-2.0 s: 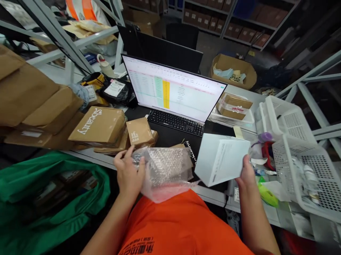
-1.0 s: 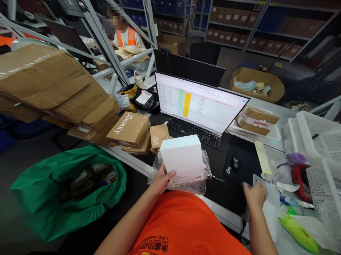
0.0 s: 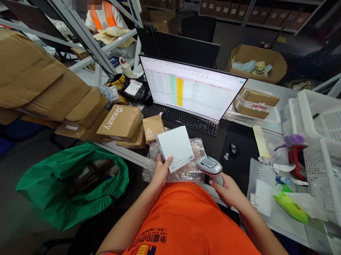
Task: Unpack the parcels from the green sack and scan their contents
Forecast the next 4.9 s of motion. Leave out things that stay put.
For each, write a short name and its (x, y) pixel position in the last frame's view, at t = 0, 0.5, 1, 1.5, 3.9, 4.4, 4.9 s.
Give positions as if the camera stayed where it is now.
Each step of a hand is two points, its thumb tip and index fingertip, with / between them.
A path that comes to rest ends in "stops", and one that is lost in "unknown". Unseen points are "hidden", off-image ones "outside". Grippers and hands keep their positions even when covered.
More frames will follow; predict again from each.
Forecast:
pale blue product box: (175, 148) (175, 154) (174, 154) (171, 156) (168, 163) (169, 160) (172, 159)
grey barcode scanner: (212, 169) (240, 169) (243, 171) stops
left hand: (173, 155)/(166, 152) (169, 158)/(164, 154) (167, 157)/(164, 156) (165, 159)/(162, 159) (161, 164)/(158, 165) (162, 163)/(161, 164) (164, 164)/(163, 163)
right hand: (207, 182)/(207, 178) (236, 171)/(237, 173) (226, 146)/(233, 140) (231, 146)/(235, 143) (204, 131)/(204, 127) (228, 142)/(235, 138) (227, 147)/(232, 143)

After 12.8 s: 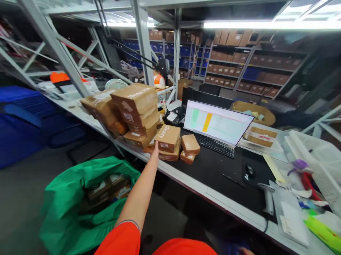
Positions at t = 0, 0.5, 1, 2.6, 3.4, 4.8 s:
grey barcode scanner: (267, 196) (267, 196) (266, 187) (273, 203) (272, 198) (272, 198)
taped brown cardboard parcel: hidden (170, 133) (209, 152) (218, 161) (217, 158) (231, 164)

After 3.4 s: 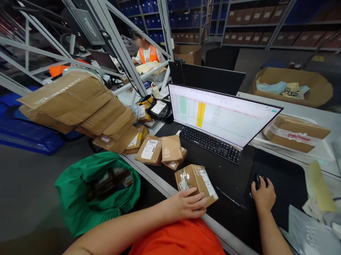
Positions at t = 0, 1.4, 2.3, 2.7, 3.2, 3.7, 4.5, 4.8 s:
taped brown cardboard parcel: (196, 186) (216, 201) (202, 192) (200, 191) (201, 192) (200, 191) (200, 196) (201, 194)
slim black utility knife: (231, 199) hidden (205, 180) (201, 192) (277, 234) hidden hidden (241, 216)
left hand: (198, 211)/(204, 211) (198, 208)/(197, 175) (187, 187)/(180, 182) (187, 190)/(177, 181) (187, 189)/(193, 184) (194, 192)/(200, 189) (191, 207)/(193, 210) (194, 202)/(194, 203)
right hand: (254, 181)/(260, 177) (259, 187)/(264, 182) (213, 188)/(213, 185) (216, 205)/(205, 193) (288, 250)/(271, 233) (210, 188)/(203, 180) (207, 187)/(203, 173) (212, 184)/(209, 182)

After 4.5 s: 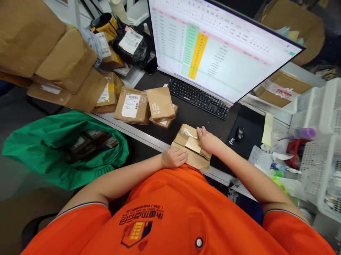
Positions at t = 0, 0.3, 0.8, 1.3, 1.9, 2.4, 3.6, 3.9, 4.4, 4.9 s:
taped brown cardboard parcel: (192, 147) (193, 145) (192, 147) (193, 147) (188, 146) (190, 151) (199, 150) (199, 153) (198, 152) (197, 142)
slim black utility knife: hidden (222, 157) (222, 157) (222, 157) (218, 152) (216, 148) (217, 149) (218, 157) (216, 153) (250, 159)
shiny gold product box: (193, 145) (193, 145) (193, 145) (193, 145) (193, 145) (193, 145) hidden hidden hidden (201, 141)
left hand: (185, 156)/(186, 158) (187, 152)/(187, 153) (184, 153)/(189, 150) (182, 153)/(192, 151) (179, 153)/(188, 152) (189, 159)/(185, 152) (206, 145)/(208, 140) (206, 147)/(209, 143) (207, 147)/(204, 143) (202, 123)/(200, 120)
right hand: (198, 140)/(194, 128) (204, 137)/(201, 135) (193, 136)/(190, 133) (188, 132)/(188, 131) (184, 133)/(188, 132) (224, 146)/(224, 142) (234, 155)/(226, 147) (234, 162)/(225, 155) (229, 157)/(221, 150) (250, 164)/(252, 155)

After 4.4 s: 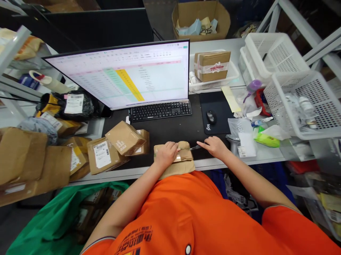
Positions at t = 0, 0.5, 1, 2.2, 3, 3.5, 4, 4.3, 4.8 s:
taped brown cardboard parcel: (175, 158) (172, 149) (172, 138) (169, 138) (166, 145) (168, 140) (172, 144) (163, 149) (151, 140)
slim black utility knife: (196, 147) (219, 136) (177, 161) (201, 147) (201, 147) (201, 147) hidden hidden hidden
shiny gold product box: hidden (169, 148) (167, 140) (155, 146) (155, 146) (153, 146) (155, 149) (155, 141) (153, 134)
left hand: (179, 149)/(178, 147) (165, 132)/(164, 129) (157, 133)/(150, 128) (167, 150)/(156, 143) (156, 151)/(160, 149) (164, 155)/(163, 145) (158, 145)/(157, 134) (160, 137)/(159, 124) (162, 141)/(166, 130)
right hand: (206, 144)/(196, 143) (218, 141)/(217, 133) (190, 169)/(181, 159) (175, 154)/(166, 145) (176, 160)/(176, 155) (168, 149)/(174, 136) (172, 153)/(178, 138) (182, 148)/(192, 132) (196, 139)/(195, 131)

